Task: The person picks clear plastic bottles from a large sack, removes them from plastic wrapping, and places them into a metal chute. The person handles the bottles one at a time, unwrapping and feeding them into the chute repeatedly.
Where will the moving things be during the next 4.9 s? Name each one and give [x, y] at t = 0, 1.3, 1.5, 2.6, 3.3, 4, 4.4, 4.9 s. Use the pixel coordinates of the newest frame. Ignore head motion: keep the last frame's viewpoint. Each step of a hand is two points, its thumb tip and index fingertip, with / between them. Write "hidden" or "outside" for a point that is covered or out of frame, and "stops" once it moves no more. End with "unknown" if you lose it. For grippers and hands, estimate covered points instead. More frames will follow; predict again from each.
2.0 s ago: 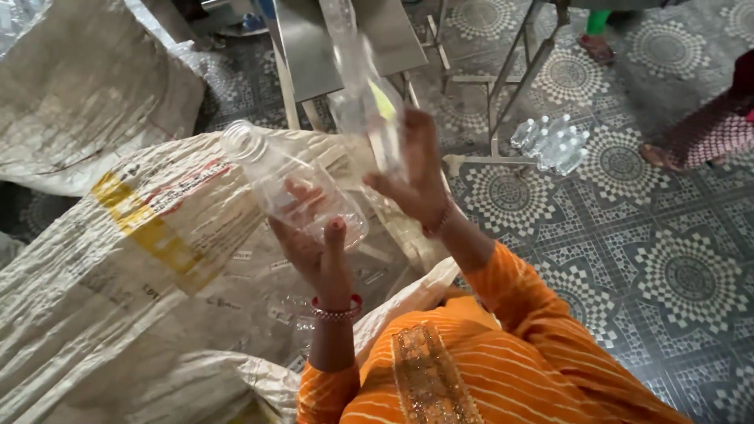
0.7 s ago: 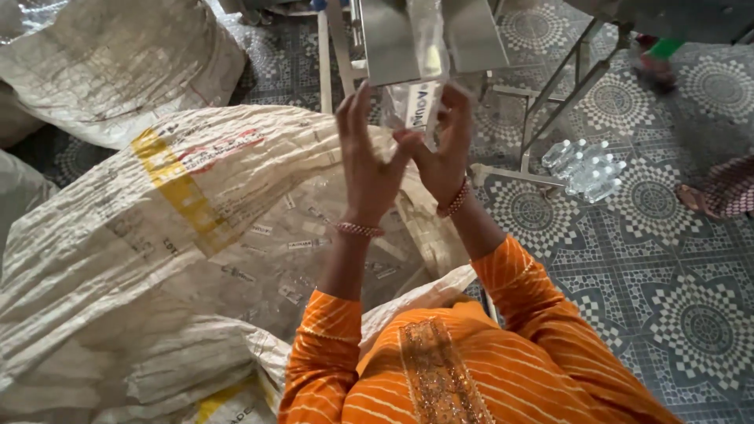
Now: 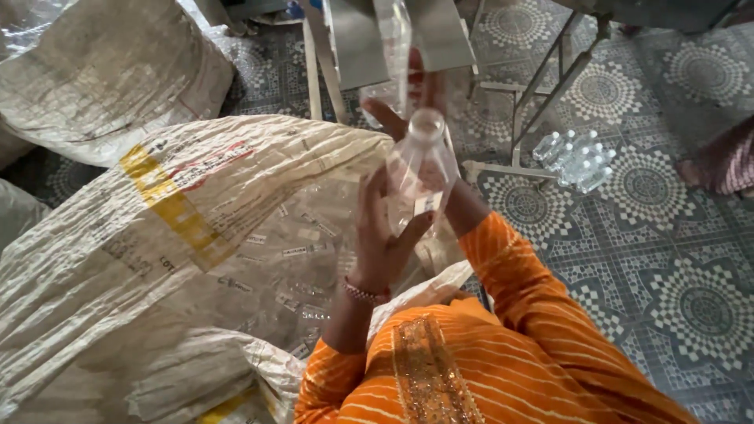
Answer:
clear plastic bottle: [398, 65] [469, 171] [403, 183] [343, 181] [281, 228] [358, 136] [321, 99] [294, 78]
clear plastic bottle: [421, 174] [356, 100] [356, 85] [345, 84] [401, 216] [472, 207] [379, 200] [345, 129]
left hand: [430, 214]/[388, 165] [372, 124]/[327, 94] [363, 117]/[341, 105] [363, 236]/[318, 183] [319, 268]/[260, 221] [370, 181]/[321, 139] [340, 128]/[308, 110] [307, 145]/[277, 119]
right hand: [382, 97]/[400, 64] [453, 214]/[502, 163] [405, 229]/[427, 171] [353, 142]/[374, 95] [364, 215]/[405, 155] [425, 211]/[480, 161] [365, 228]/[396, 162] [332, 164]/[366, 101]

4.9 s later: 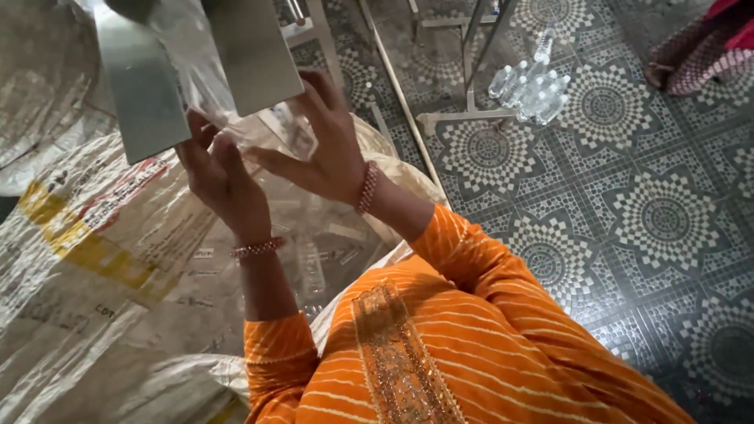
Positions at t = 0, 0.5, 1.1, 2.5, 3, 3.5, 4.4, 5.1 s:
clear plastic bottle: [188, 59] [235, 59] [287, 58] [319, 136] [287, 88] [295, 206] [316, 118] [285, 31]
clear plastic bottle: [253, 112] [248, 113] [287, 185] [297, 35] [296, 48] [295, 61] [475, 141] [318, 118]
left hand: [225, 134]/[184, 111] [312, 151]/[241, 121] [336, 223]/[252, 213] [296, 120]/[268, 101] [326, 132]/[251, 90] [335, 232]/[276, 185] [340, 164]/[273, 112] [251, 105]/[227, 80]
right hand: [250, 154]/[268, 75] [312, 116]/[309, 68] [272, 103]/[303, 38] [317, 197]/[333, 124] [334, 137]/[323, 89] [259, 100]/[294, 21] [403, 166]/[465, 112] [303, 181]/[331, 100]

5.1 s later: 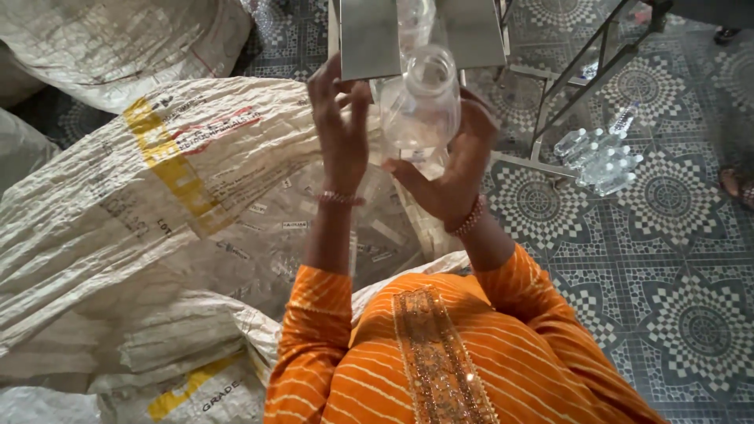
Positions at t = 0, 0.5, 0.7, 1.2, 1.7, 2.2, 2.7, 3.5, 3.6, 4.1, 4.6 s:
clear plastic bottle: [415, 29] [417, 41] [418, 45] [420, 56] [514, 191] [528, 185] [421, 117] [400, 131] [397, 152] [324, 151] [399, 131]
clear plastic bottle: [421, 112] [415, 88] [422, 95] [353, 159] [374, 152] [405, 71] [414, 27] [402, 34] [398, 45] [402, 79] [507, 192]
left hand: [363, 84]/[345, 57] [423, 126]/[385, 77] [423, 136]/[385, 83] [372, 198]/[338, 155] [384, 196]/[331, 151] [409, 103]/[370, 59] [374, 97]/[351, 70] [415, 188]/[373, 122] [414, 206]/[371, 142] [359, 202]/[287, 160] [425, 171]/[363, 115]
right hand: [390, 163]/[445, 98] [420, 128]/[444, 73] [461, 107]/[459, 71] [388, 82]/[437, 30] [436, 189]/[507, 144] [460, 187]/[541, 143] [389, 168]/[432, 107] [402, 98]/[443, 48] [377, 96]/[428, 44] [364, 139]/[421, 75] [450, 186]/[524, 147]

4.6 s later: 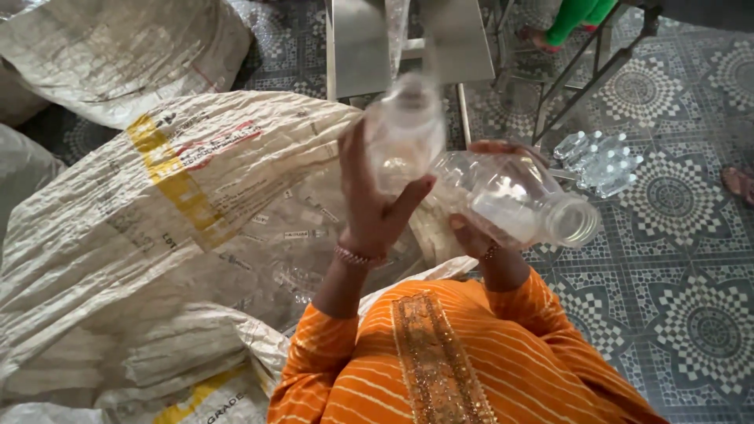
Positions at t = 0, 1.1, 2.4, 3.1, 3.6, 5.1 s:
clear plastic bottle: [404, 139] hidden [498, 198] [479, 130] [402, 89] [320, 127]
clear plastic bottle: [512, 198] [402, 121] [348, 150] [408, 50] hidden [428, 114]
left hand: [430, 178]/[369, 124] [404, 151]/[363, 94] [386, 196]/[310, 140] [415, 81]/[366, 58] [361, 135]/[337, 98] [332, 188]/[282, 133]
right hand: [455, 192]/[528, 154] [404, 145]/[434, 89] [430, 191]/[503, 156] [426, 192]/[507, 164] [365, 145]/[431, 81] [381, 148]/[422, 92]

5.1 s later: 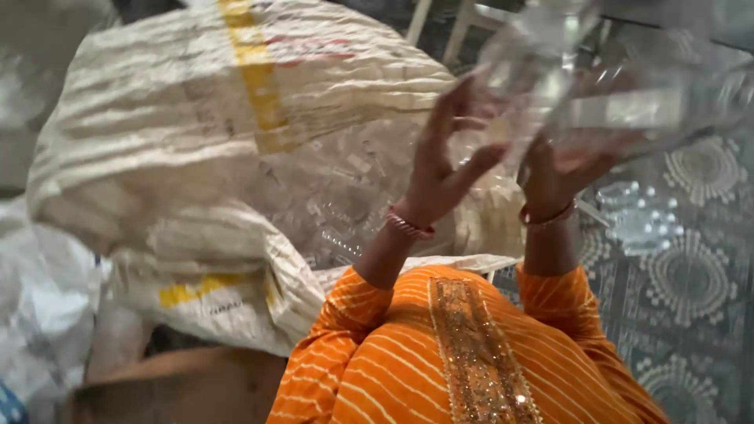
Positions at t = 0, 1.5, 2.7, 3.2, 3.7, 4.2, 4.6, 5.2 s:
clear plastic bottle: [524, 82] hidden hidden [644, 207] [694, 240] [651, 150] [643, 126] [605, 174]
clear plastic bottle: [630, 106] [602, 83] [613, 141] [552, 158] [619, 120] [629, 107] [638, 97] [654, 79]
left hand: [504, 151]/[473, 77] [557, 139]/[545, 98] [554, 221]/[530, 154] [566, 236]/[535, 166] [596, 172]/[570, 111] [542, 151]/[534, 117] [608, 176]/[600, 109] [593, 240]/[581, 177]
right hand: [556, 125]/[625, 81] [553, 135]/[642, 86] [551, 130]/[596, 90] [549, 202]/[583, 189] [610, 224]/[652, 200] [608, 203]/[695, 159] [635, 178]/[679, 127] [605, 134]/[671, 109]

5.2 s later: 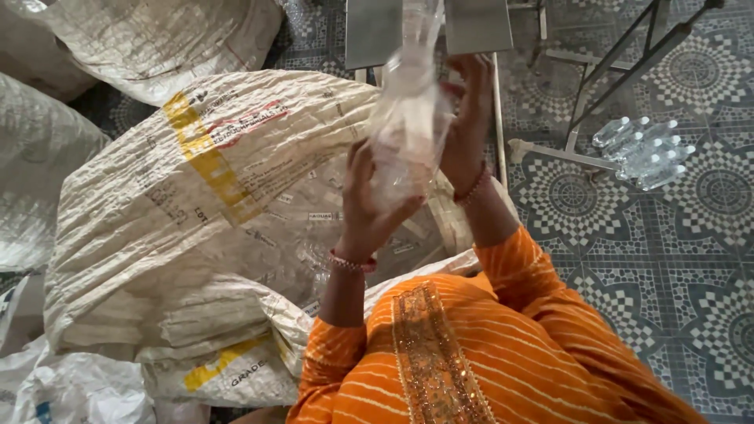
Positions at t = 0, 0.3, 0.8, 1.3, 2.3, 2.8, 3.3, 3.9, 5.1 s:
clear plastic bottle: [409, 130] [369, 151] [357, 152] [333, 153] [417, 47] hidden hidden [429, 27] [497, 167]
clear plastic bottle: [422, 29] [417, 43] [412, 46] [469, 129] [507, 146] [424, 78] [416, 69] [385, 129] [421, 53]
left hand: [424, 193]/[391, 139] [398, 207]/[362, 153] [388, 210]/[354, 152] [376, 200]/[319, 151] [439, 84]/[391, 38] [388, 113]/[362, 90] [424, 138]/[381, 83] [396, 184]/[355, 134] [425, 88]/[383, 45]
right hand: [412, 92]/[450, 50] [375, 93]/[435, 34] [370, 77]/[436, 17] [422, 163]/[490, 99] [454, 186]/[526, 119] [398, 127]/[462, 57] [443, 123]/[441, 76] [399, 79]/[438, 30] [454, 205]/[516, 152]

